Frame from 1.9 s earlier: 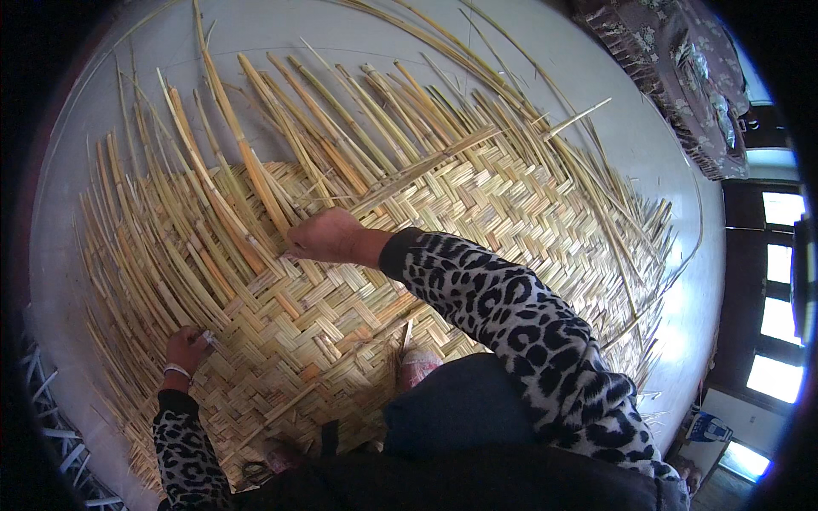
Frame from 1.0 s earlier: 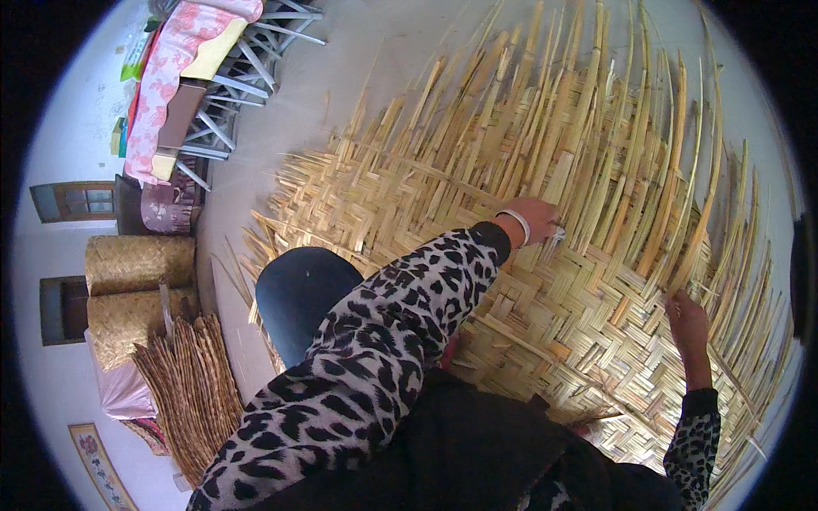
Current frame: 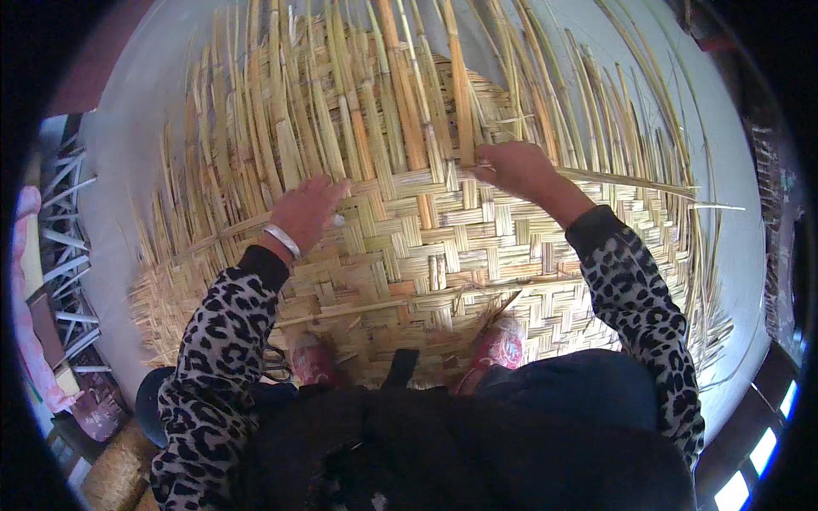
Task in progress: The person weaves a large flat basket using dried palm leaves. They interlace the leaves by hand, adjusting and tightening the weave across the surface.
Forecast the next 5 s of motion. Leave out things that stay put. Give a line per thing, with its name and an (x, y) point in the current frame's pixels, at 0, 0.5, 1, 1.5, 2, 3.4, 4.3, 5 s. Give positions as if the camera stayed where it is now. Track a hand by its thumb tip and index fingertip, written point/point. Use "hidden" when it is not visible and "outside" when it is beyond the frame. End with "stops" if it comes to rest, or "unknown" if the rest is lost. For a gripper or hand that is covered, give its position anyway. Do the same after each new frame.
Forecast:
long flat reed strip: (428, 179) (515, 171) (533, 115) (478, 79) (472, 91) (475, 98) (479, 96) (506, 124)
bunch of golden reed strips: (524, 89) (524, 89) (524, 89) (529, 57) (540, 94) (555, 92) (559, 78) (574, 89)
left hand: (334, 217)/(344, 184) (468, 176)/(461, 165) (481, 163)/(466, 163) (476, 161)/(459, 166) (481, 156)/(461, 163) (480, 158)/(466, 160) (480, 161)/(467, 160) (484, 166)/(473, 160)
right hand: (476, 173)/(489, 164) (556, 175)/(557, 168) (570, 126)/(563, 119) (513, 90)/(520, 79) (527, 118)/(527, 117) (548, 132)/(542, 126) (542, 132)/(544, 134) (555, 138)/(541, 133)

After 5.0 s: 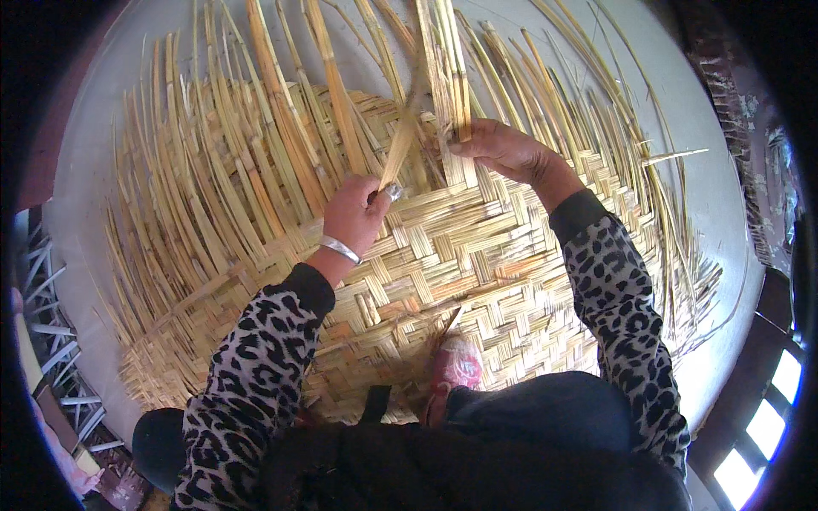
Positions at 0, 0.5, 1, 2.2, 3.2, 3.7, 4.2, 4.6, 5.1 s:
long flat reed strip: (401, 141) (416, 161) (515, 145) (511, 126) (479, 127) (539, 144) (567, 146) (530, 101) (533, 92)
bunch of golden reed strips: (450, 83) (443, 102) (439, 62) stops
pair of pale green reed strips: hidden (486, 81) (486, 81) (486, 81) (498, 59) (486, 63) stops
left hand: (387, 195)/(374, 190) (387, 197)/(376, 194) (381, 207)/(380, 185) (490, 158)/(470, 160) (475, 159)/(471, 159) (471, 158)/(471, 149) (539, 156)/(527, 138) (527, 136)/(513, 141) (533, 135)/(527, 143)
right hand: (451, 143)/(441, 139) (463, 115)/(449, 105) (489, 157)/(481, 146) (542, 111)/(524, 125) (511, 117)/(494, 122) (544, 140)/(544, 135) (620, 143)/(604, 138) (554, 107)/(545, 110) (523, 104)/(524, 93)

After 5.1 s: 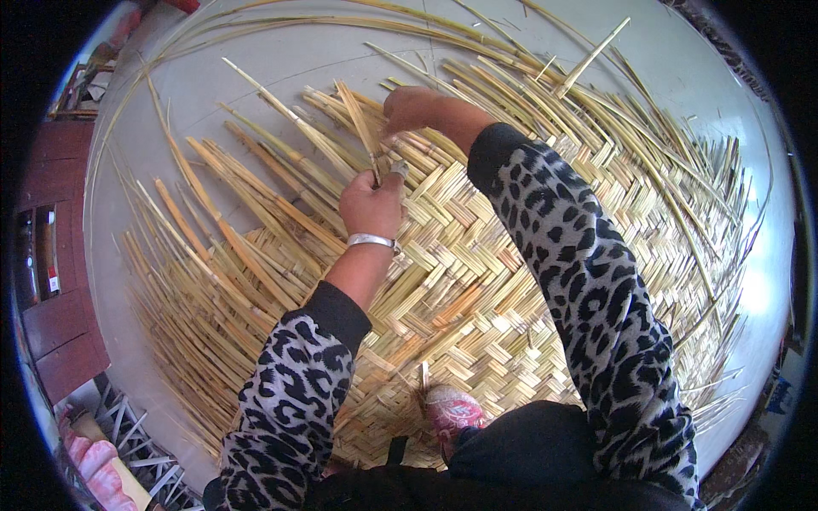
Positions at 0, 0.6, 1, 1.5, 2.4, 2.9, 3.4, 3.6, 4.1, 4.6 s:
long flat reed strip: (366, 132) (363, 133) (350, 141) (397, 155) (450, 146) (485, 118) (469, 111) (454, 103) (420, 105) (416, 109)
bunch of short tan reed strips: (377, 118) (374, 119) (359, 103) stops
bunch of thin greenish reed strips: hidden hidden hidden hidden (429, 91) (429, 91) (421, 62) (421, 55) stops
left hand: (396, 171)/(396, 184) (399, 175)/(394, 193) (392, 169)/(390, 192) (405, 175)/(405, 184) (402, 187)/(404, 168) (473, 136)/(454, 137) (470, 127)/(455, 130) (460, 123)/(444, 134) (446, 126)/(444, 134) (445, 124)/(440, 136)
right hand: (388, 136)/(390, 119) (396, 133)/(398, 118) (389, 148)/(400, 130) (410, 109)/(401, 114) (461, 121)/(464, 114) (523, 65)/(482, 72) (425, 62)/(441, 79) (425, 54)/(433, 78) (433, 56)/(433, 84) (440, 98)/(443, 92)

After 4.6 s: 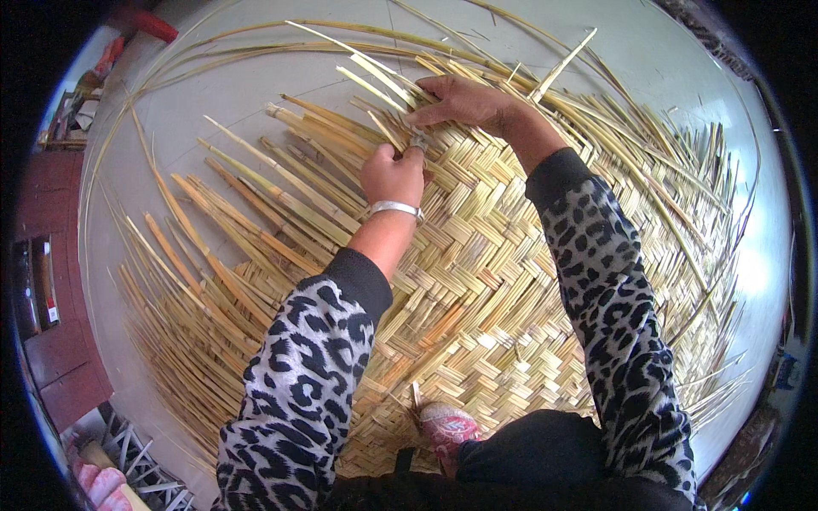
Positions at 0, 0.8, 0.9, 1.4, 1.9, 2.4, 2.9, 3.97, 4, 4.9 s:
long flat reed strip: (387, 134) (306, 304) (300, 319) (283, 372) (253, 422) hidden hidden hidden hidden hidden
bunch of thin greenish reed strips: (381, 79) (397, 100) (395, 113) hidden hidden hidden hidden hidden hidden hidden
bunch of long yellow reed strips: hidden hidden hidden hidden (193, 385) (190, 393) (195, 381) (182, 372) (181, 370) (164, 381)
bunch of straw-colored reed strips: hidden hidden hidden hidden hidden (204, 428) (210, 404) (206, 418) (207, 424) (197, 405)
left hand: (417, 147)/(413, 159) (258, 308)/(256, 296) (228, 357)/(224, 341) (254, 428)/(240, 414) (249, 435)/(248, 436) (218, 443)/(218, 436) (234, 418)/(234, 421) (199, 428)/(209, 411) (196, 431)/(204, 414) (202, 421)/(204, 407)
right hand: (408, 123)/(412, 114) (429, 141)/(428, 109) (432, 132)/(436, 86) (445, 206)/(436, 167) (253, 412)/(245, 399) (242, 407)/(245, 397) (240, 397)/(245, 382) (235, 397)/(241, 396) (237, 396)/(243, 395) (236, 417)/(243, 415)

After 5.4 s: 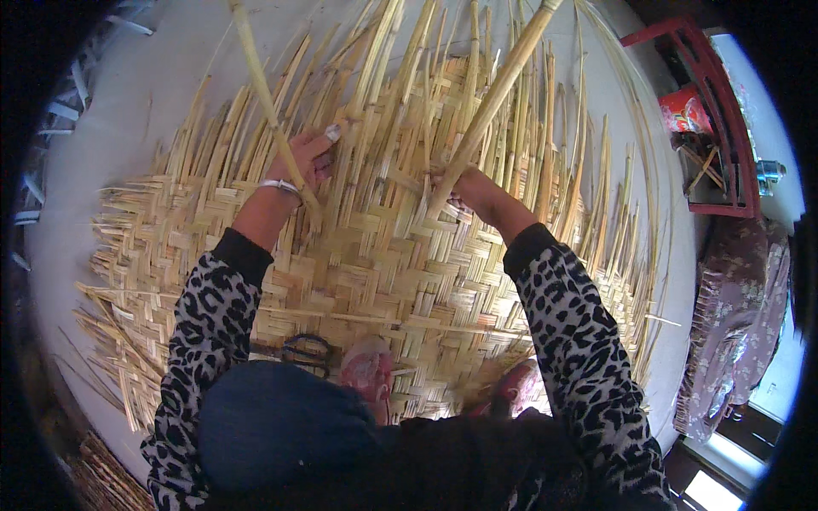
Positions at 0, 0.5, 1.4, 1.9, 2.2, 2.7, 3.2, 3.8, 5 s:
long flat reed strip: hidden (242, 178) (183, 158) (185, 163) (246, 163) (329, 165) (331, 167) (296, 148) (234, 175)
bunch of long yellow reed strips: (496, 100) (466, 92) (432, 112) hidden hidden hidden hidden hidden hidden
bunch of straw-colored reed strips: (275, 121) (326, 105) (326, 105) (326, 105) (326, 105) (332, 90) (318, 89) (310, 87) (288, 97)
left hand: (329, 137)/(332, 137) (302, 179)/(296, 182) (245, 168)/(240, 165) (217, 166)/(217, 163) (216, 146)/(221, 143) (305, 126)/(299, 122) (307, 129)/(289, 132) (281, 120)/(293, 129) (202, 174)/(206, 160)
right hand: (436, 179)/(427, 180) (421, 180)/(416, 188) (415, 233)/(406, 219) (309, 188)/(304, 180) (301, 186)/(308, 178) (310, 176)/(322, 180) (313, 175)/(319, 180) (304, 177)/(308, 166) (258, 179)/(257, 169)

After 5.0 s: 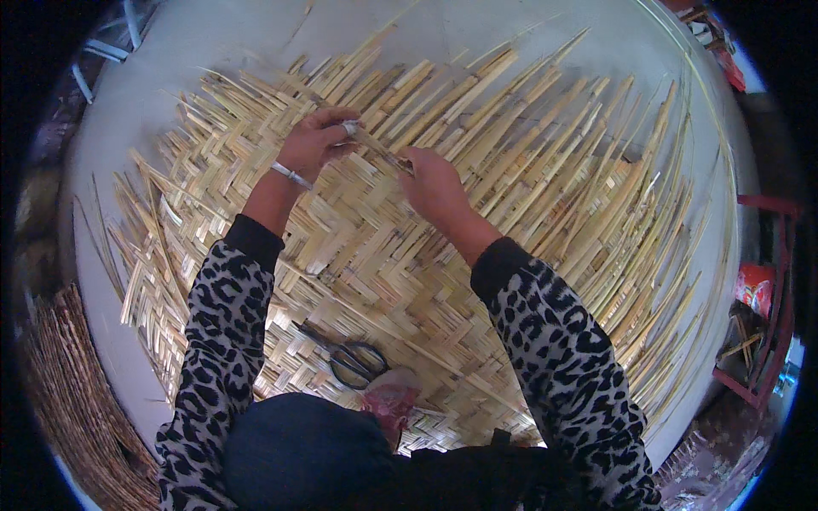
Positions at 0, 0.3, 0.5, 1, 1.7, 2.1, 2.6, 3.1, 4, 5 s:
long flat reed strip: (380, 149) (396, 123) (417, 111) (428, 112) (442, 130) (437, 156) (433, 158) (426, 158) (369, 140) (346, 84)
bunch of tapered reed strips: (415, 100) (415, 100) (415, 100) (402, 90) (400, 81) (426, 72) (450, 77) (459, 70) (399, 88) (399, 88)
left hand: (345, 127)/(355, 114) (369, 109)/(379, 102) (389, 110)/(394, 99) (376, 109)/(379, 97) (388, 117)/(385, 106) (416, 123)/(395, 102) (418, 124)/(406, 109) (414, 124)/(411, 106) (336, 119)/(340, 108) (339, 87)/(342, 78)
right hand: (404, 170)/(407, 159) (404, 159)/(409, 162) (409, 155)/(415, 160) (412, 162)/(416, 167) (418, 163)/(422, 162) (420, 161)/(421, 160) (418, 161)/(421, 163) (412, 163)/(420, 157) (405, 172)/(406, 165) (349, 119)/(356, 121)

